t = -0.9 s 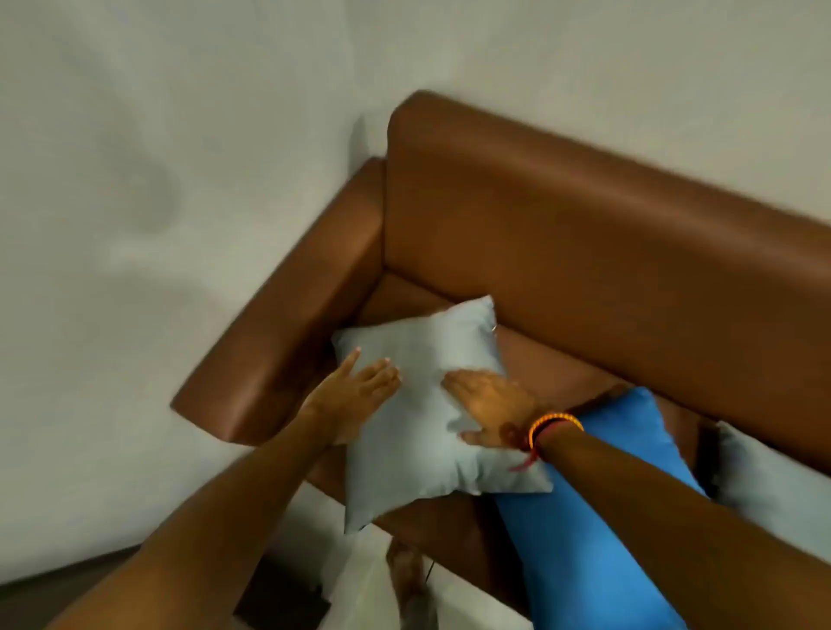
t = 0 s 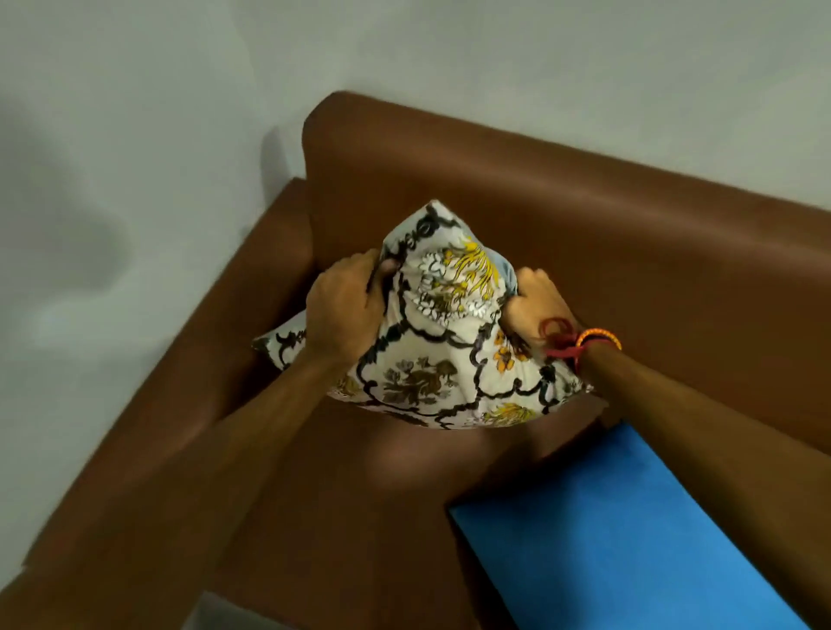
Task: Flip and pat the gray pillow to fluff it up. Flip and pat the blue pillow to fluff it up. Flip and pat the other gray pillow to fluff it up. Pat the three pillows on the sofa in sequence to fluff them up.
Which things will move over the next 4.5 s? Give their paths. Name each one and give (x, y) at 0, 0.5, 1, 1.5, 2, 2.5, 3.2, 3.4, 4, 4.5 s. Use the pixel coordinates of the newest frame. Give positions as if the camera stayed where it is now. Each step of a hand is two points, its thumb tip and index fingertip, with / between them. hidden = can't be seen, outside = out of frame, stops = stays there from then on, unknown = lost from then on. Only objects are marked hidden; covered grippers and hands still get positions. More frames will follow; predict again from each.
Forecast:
gray pillow with cream floral front: (435, 331) (437, 316) (399, 309) (399, 309) (399, 309) (399, 309) (399, 309) (399, 309) hidden hidden
blue pillow with navy patterned front: (623, 559) (623, 559) (620, 577) (693, 481) (663, 368) (667, 376) stops
left hand: (385, 258)/(381, 270) (391, 238)/(383, 225) (549, 626)/(575, 578) (680, 496)/(695, 448) (652, 332)/(615, 318) (751, 576)/outside outside outside outside outside
right hand: (504, 290)/(506, 303) (531, 289)/(531, 274) outside/(653, 627) (830, 544)/(797, 495) (785, 361)/(773, 354) outside outside outside outside outside

